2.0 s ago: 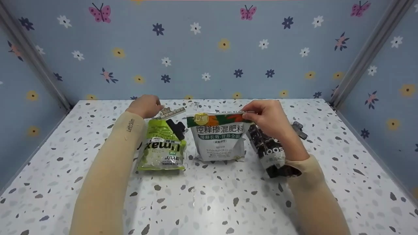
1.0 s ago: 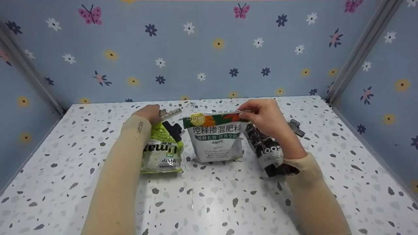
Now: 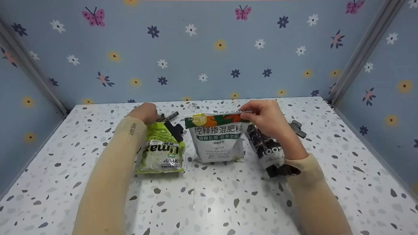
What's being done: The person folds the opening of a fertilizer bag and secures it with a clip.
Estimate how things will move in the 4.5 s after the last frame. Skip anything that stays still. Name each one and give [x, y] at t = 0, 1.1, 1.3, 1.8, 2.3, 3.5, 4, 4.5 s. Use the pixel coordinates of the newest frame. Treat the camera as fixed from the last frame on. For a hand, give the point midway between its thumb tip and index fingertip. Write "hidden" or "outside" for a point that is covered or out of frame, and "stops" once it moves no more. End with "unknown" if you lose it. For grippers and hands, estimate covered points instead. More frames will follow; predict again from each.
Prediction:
long piano-key patterned clip: [168, 118] [179, 99] [184, 99] [203, 103] [215, 116] [220, 117] [219, 115] [217, 113]
left hand: [154, 116] [172, 90] [178, 88] [197, 93] [207, 105] [214, 109] [190, 113] [190, 123]

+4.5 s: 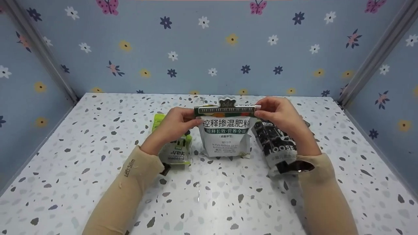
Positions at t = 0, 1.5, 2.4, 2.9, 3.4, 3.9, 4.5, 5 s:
white fertilizer bag with green and orange top: [226, 132] [225, 129] [222, 137] stops
long piano-key patterned clip: [227, 108] [225, 100] [221, 114] stops
left hand: [199, 117] [200, 121] [201, 129] [200, 136] [199, 135] [208, 128] [246, 119] [259, 116]
right hand: [249, 110] [237, 116] [236, 129] [235, 130] [237, 128] [250, 110] [288, 111] [294, 117]

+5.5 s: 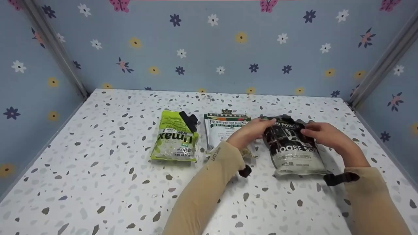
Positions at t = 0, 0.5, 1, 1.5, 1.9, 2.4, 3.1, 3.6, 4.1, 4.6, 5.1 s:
black and gray Bud Power bag: [293, 144] [291, 143] [295, 141] [294, 140] [294, 136] [296, 128] [294, 127] [295, 128] [295, 130] [294, 132] [298, 139]
left hand: [268, 119] [265, 118] [261, 109] [263, 108] [266, 103] [268, 99] [273, 100] [276, 103] [284, 106] [291, 107] [302, 109]
right hand: [298, 124] [303, 124] [312, 118] [315, 117] [319, 116] [325, 117] [331, 123] [330, 112] [319, 112] [313, 111] [309, 112]

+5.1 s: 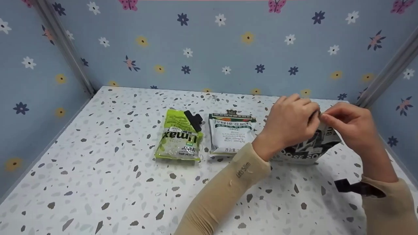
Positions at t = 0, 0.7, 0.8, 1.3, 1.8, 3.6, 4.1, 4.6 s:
right hand: [316, 115] [315, 119] [317, 121] [323, 131] [327, 136] unknown

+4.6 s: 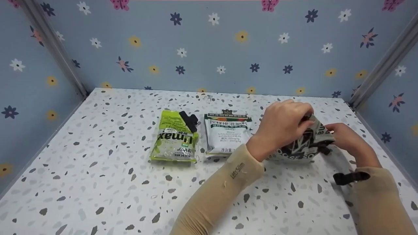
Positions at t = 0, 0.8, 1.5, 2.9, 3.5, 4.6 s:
black and gray Bud Power bag: [306, 139] [305, 139] [304, 139] [302, 135] [294, 129] [290, 129]
black bag clip: hidden [328, 119] [325, 118] [316, 120] [312, 110] [302, 107]
left hand: [307, 117] [306, 116] [304, 116] [298, 111] [274, 94] [270, 116]

